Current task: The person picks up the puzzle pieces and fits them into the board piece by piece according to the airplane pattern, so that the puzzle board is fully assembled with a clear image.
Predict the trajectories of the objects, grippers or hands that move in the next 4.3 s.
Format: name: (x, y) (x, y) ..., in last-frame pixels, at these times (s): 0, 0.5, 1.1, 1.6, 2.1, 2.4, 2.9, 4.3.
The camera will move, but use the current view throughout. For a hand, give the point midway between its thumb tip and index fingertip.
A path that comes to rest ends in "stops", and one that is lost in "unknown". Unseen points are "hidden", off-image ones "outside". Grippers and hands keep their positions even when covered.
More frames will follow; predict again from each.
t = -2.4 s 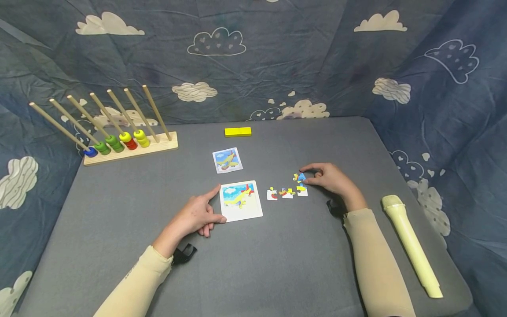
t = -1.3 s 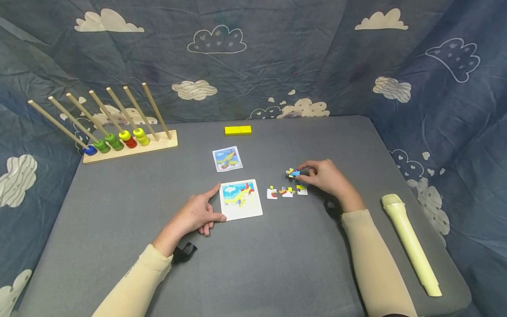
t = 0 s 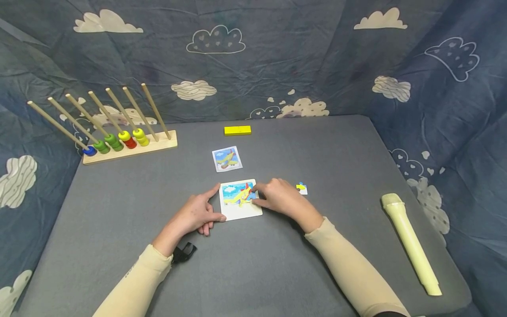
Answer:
right hand: (260, 197) (258, 197) (257, 198) (257, 197) (255, 199) (257, 192) (277, 182) (273, 195)

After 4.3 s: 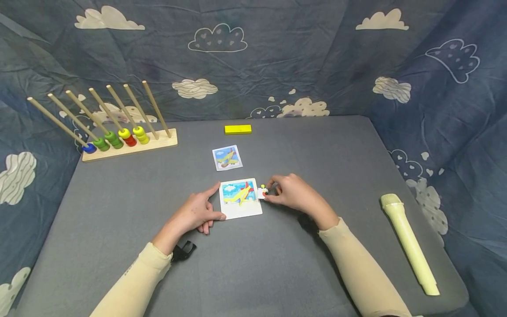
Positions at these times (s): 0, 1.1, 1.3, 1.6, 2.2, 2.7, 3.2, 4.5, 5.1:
white puzzle piece with red patch: (263, 193) (232, 206) stops
right hand: (273, 194) (241, 207) (239, 207) (238, 208) (240, 208) (246, 198) (294, 176) (297, 191) (291, 191)

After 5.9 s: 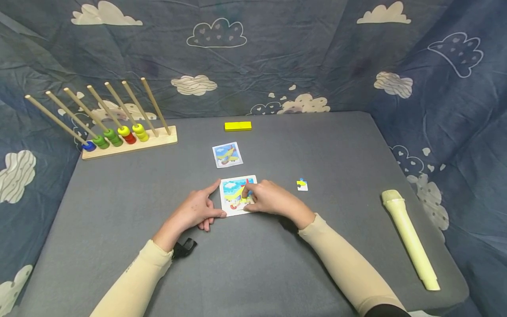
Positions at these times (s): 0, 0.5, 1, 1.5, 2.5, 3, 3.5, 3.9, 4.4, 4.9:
right hand: (253, 203) (247, 205) (247, 206) (253, 205) (262, 193) (307, 176) (312, 182) (312, 185) stops

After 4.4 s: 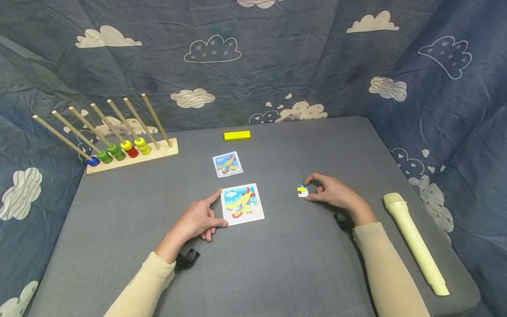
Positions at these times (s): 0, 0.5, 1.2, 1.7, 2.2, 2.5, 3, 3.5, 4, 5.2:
white puzzle piece with yellow stripe and blue tab: (303, 191) (303, 191) (297, 190) (265, 198) (255, 210) stops
right hand: (312, 192) (313, 192) (307, 192) (276, 198) (265, 209) (264, 210) (260, 209) (260, 209) (264, 206) (263, 198)

